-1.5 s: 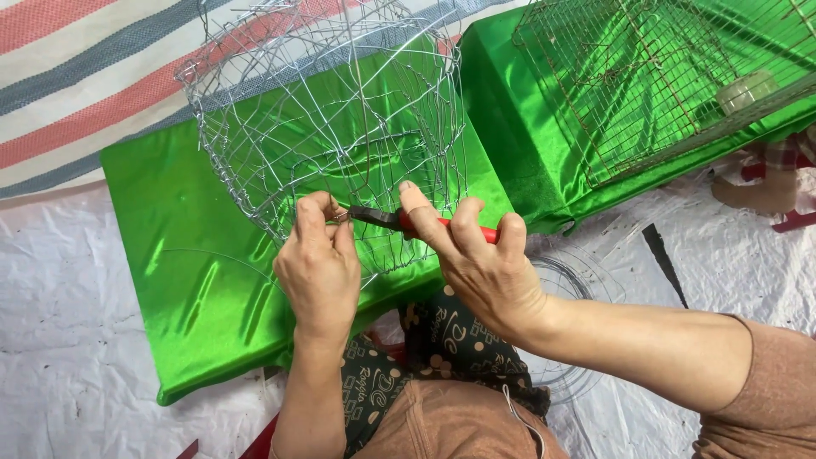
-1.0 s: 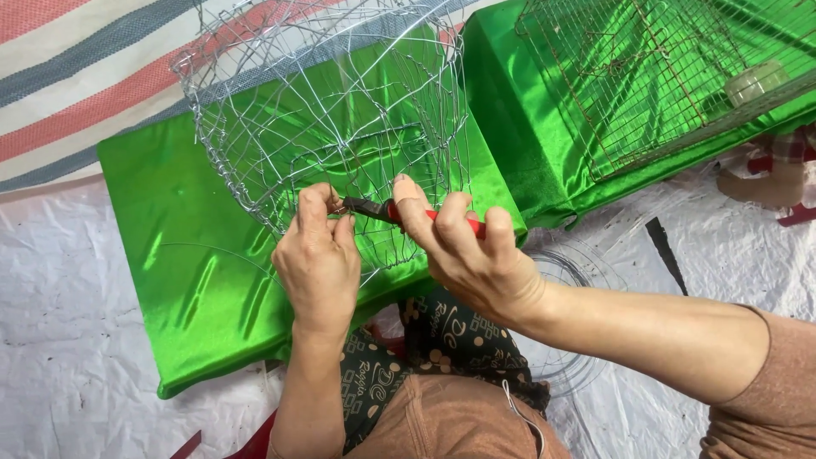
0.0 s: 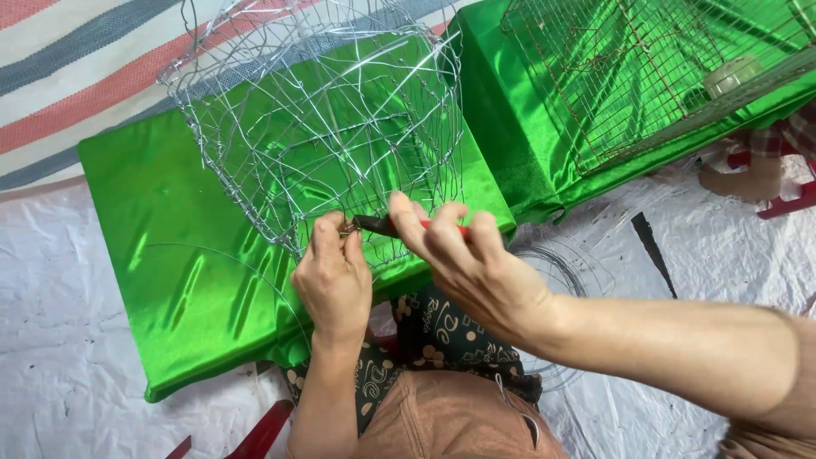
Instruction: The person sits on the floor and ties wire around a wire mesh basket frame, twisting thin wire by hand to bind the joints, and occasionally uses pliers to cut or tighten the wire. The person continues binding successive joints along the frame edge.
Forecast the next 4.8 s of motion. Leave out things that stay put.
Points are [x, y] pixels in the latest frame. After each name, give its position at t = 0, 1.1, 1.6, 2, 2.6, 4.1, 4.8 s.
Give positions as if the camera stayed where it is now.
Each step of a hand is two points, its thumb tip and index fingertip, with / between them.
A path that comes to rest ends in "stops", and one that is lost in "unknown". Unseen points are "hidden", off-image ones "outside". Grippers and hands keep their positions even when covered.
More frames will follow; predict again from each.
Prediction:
red-handled pliers: [398, 227] [495, 273] [451, 178] [440, 181] [456, 187] stops
silver wire mesh basket frame: [325, 130] [328, 155] [326, 147] [316, 145] [326, 120] [324, 121] [324, 143]
thin binding wire: [347, 229] [345, 266] [321, 273] [321, 273] [357, 270] [334, 262] [360, 300]
left hand: [351, 233]/[338, 216] [348, 271]/[349, 257] [351, 272]/[332, 267] [340, 263]/[327, 258] [338, 227]/[335, 202] [336, 233]/[328, 224] [333, 266]/[303, 288]
right hand: [459, 218]/[428, 189] [484, 292]/[479, 282] [451, 202]/[455, 191] [440, 207]/[446, 193] [365, 264]/[355, 250] [344, 266]/[336, 254] [376, 333]/[361, 319]

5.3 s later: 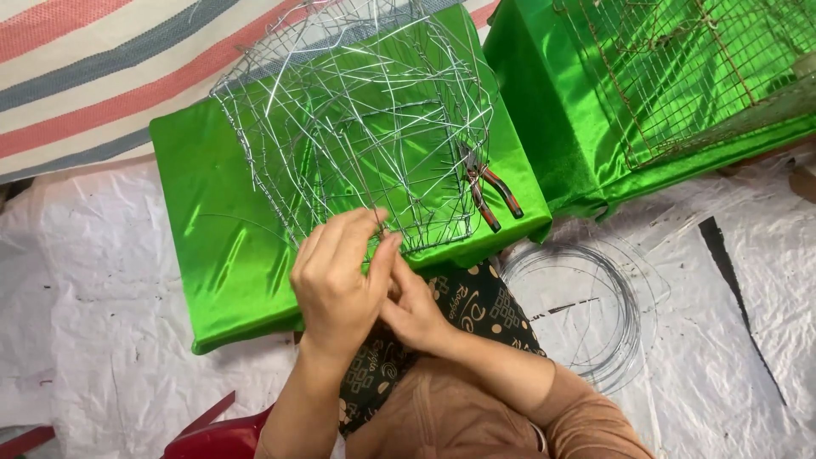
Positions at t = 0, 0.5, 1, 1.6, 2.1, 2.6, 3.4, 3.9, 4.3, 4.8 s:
silver wire mesh basket frame: [354, 130] [352, 124] [352, 124] [356, 127] [359, 132] [356, 147] [360, 133] [364, 132] [362, 127] [361, 122]
thin binding wire: [381, 232] [375, 240] [372, 242] [335, 248] [333, 265] [373, 295] [379, 260] [399, 275] [384, 257] [387, 258]
left hand: [399, 234]/[380, 216] [372, 224]/[376, 224] [361, 221]/[364, 213] [372, 244]/[363, 237] [376, 253]/[369, 253] [404, 330]/[394, 298] [387, 268]/[384, 257] [387, 258]/[376, 232] [381, 259]/[373, 231] [381, 253]/[375, 225]
right hand: [371, 295]/[376, 242] [374, 250]/[372, 247] [377, 250]/[370, 240] [368, 211]/[340, 223] [350, 226]/[324, 246] [377, 319]/[368, 290] [388, 250]/[389, 245] [410, 288]/[402, 268] [392, 254]/[379, 250] [393, 251]/[392, 252]

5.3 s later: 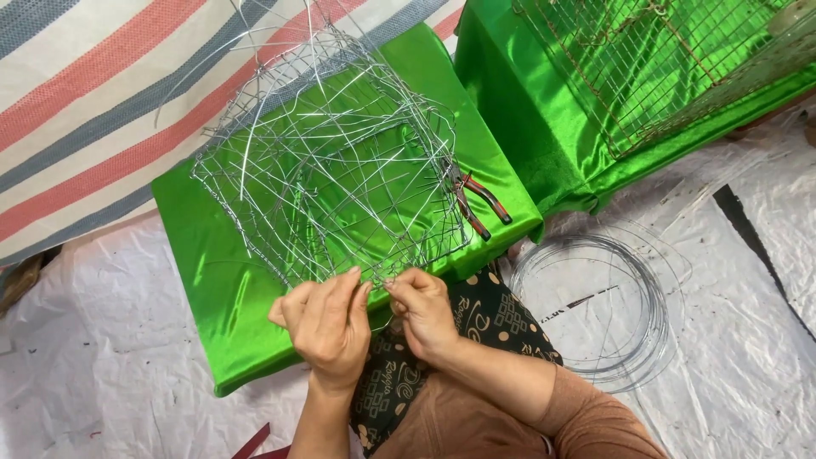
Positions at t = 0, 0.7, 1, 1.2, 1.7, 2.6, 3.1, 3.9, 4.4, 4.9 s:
silver wire mesh basket frame: [326, 159] [324, 164] [316, 170] [314, 172] [316, 171] [323, 166] [325, 169] [323, 172] [315, 177] [311, 191]
thin binding wire: [381, 286] [376, 318] [336, 293] [343, 286] [342, 284] [374, 306] [376, 304] [342, 283] [322, 276] [350, 299]
left hand: [366, 277]/[358, 267] [362, 275]/[339, 283] [345, 290]/[321, 287] [343, 288]/[338, 276] [353, 280]/[353, 299] [364, 276]/[360, 274] [364, 274]/[363, 279] [357, 276]/[358, 283] [371, 276]/[358, 281] [331, 291]/[318, 270]
right hand: [388, 286]/[397, 293] [397, 308]/[387, 307] [359, 292]/[341, 281] [366, 287]/[347, 278] [355, 288]/[340, 273] [381, 314]/[373, 303] [374, 321]/[383, 322] [337, 283]/[359, 292] [292, 266]/[312, 255] [349, 299]/[354, 289]

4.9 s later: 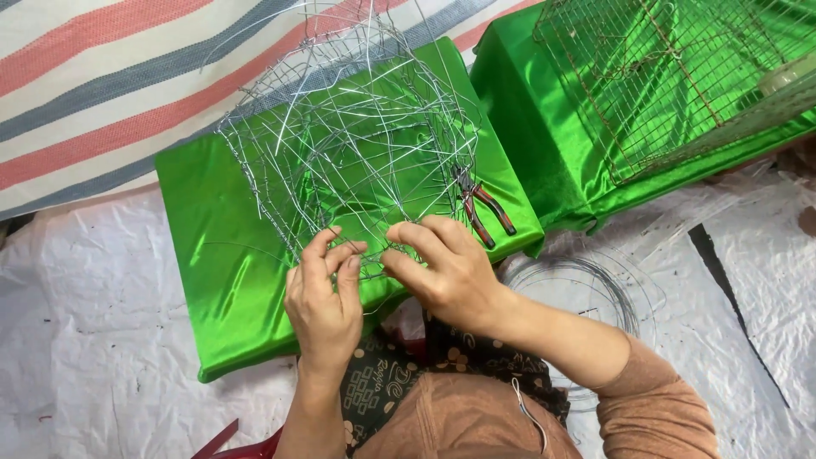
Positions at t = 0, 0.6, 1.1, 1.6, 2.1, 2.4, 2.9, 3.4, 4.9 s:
silver wire mesh basket frame: [349, 153] [361, 144] [362, 140] [357, 140] [366, 141] [365, 144] [360, 148] [357, 146] [357, 154]
thin binding wire: [372, 261] [360, 240] [343, 238] [357, 254] [370, 241] [362, 241] [364, 243] [353, 241] [379, 230]
left hand: [355, 252]/[342, 232] [356, 210]/[360, 220] [324, 214]/[335, 218] [347, 219]/[347, 215] [368, 223]/[364, 232] [352, 218]/[366, 240] [361, 218]/[367, 242] [337, 210]/[341, 203] [360, 205]/[348, 199]
right hand: [374, 259]/[379, 252] [363, 250]/[373, 239] [356, 244]/[370, 242] [397, 290]/[385, 269] [382, 243]/[364, 232] [376, 240]/[366, 242] [370, 239]/[363, 244] [372, 241]/[364, 245] [395, 257]/[400, 270]

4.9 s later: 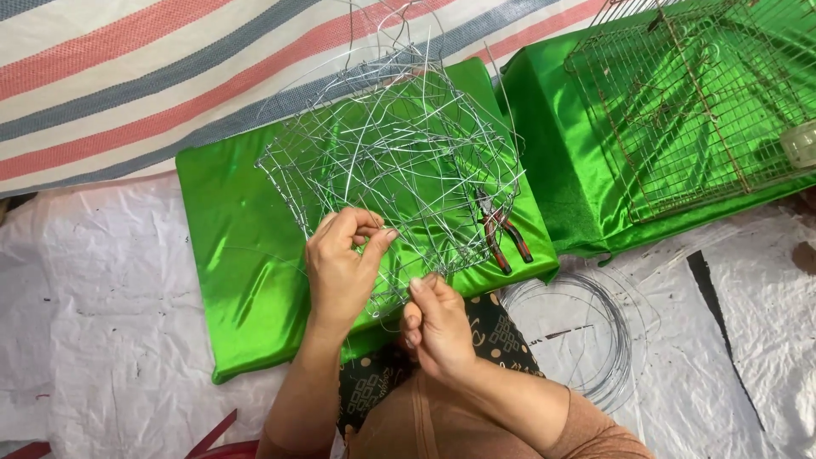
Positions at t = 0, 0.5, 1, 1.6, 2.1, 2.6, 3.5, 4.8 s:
thin binding wire: [405, 258] [400, 258] [398, 265] [392, 248] [405, 246] [392, 237] [383, 270] [367, 274]
left hand: [391, 234]/[380, 228] [372, 224]/[378, 219] [380, 244]/[372, 222] [377, 246]/[389, 244] [396, 249]/[398, 237] [380, 245]/[390, 233] [358, 237]/[370, 227] [353, 251]/[353, 234]
right hand: [417, 282]/[421, 295] [419, 282]/[414, 288] [410, 284]/[407, 275] [395, 268]/[399, 254] [404, 269]/[410, 272] [395, 259]/[398, 236] [397, 287]/[393, 291] [387, 288]/[403, 305]

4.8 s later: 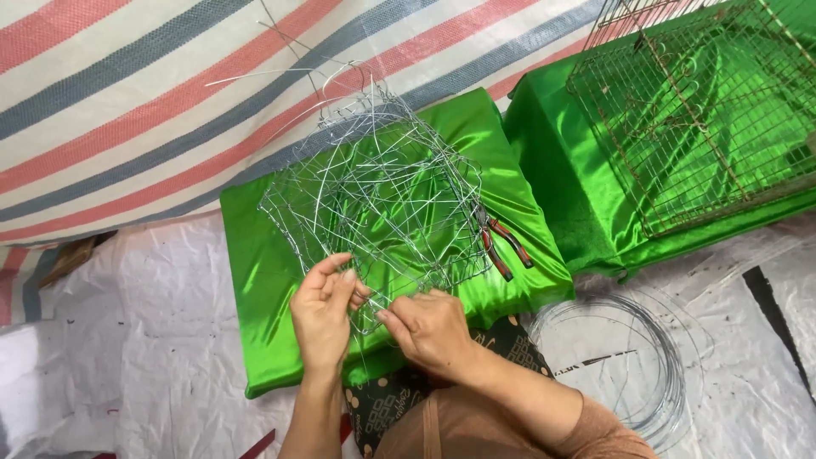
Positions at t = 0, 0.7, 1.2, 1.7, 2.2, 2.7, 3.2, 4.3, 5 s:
thin binding wire: [365, 296] [359, 304] [362, 303] [369, 305] [381, 304] [385, 280] [371, 291] [380, 291] [383, 277]
left hand: [351, 274]/[351, 259] [348, 282]/[351, 278] [355, 293]/[354, 303] [359, 300]/[361, 318] [377, 303]/[377, 305] [380, 273]/[368, 272] [358, 281]/[346, 312] [370, 279]/[352, 301] [369, 281]/[379, 277]
right hand: [382, 309]/[399, 325] [369, 319]/[400, 341] [370, 311]/[396, 331] [376, 303]/[396, 299] [390, 298]/[410, 308] [381, 298]/[388, 293] [386, 304]/[401, 302] [370, 303]/[411, 296] [382, 287]/[407, 306]

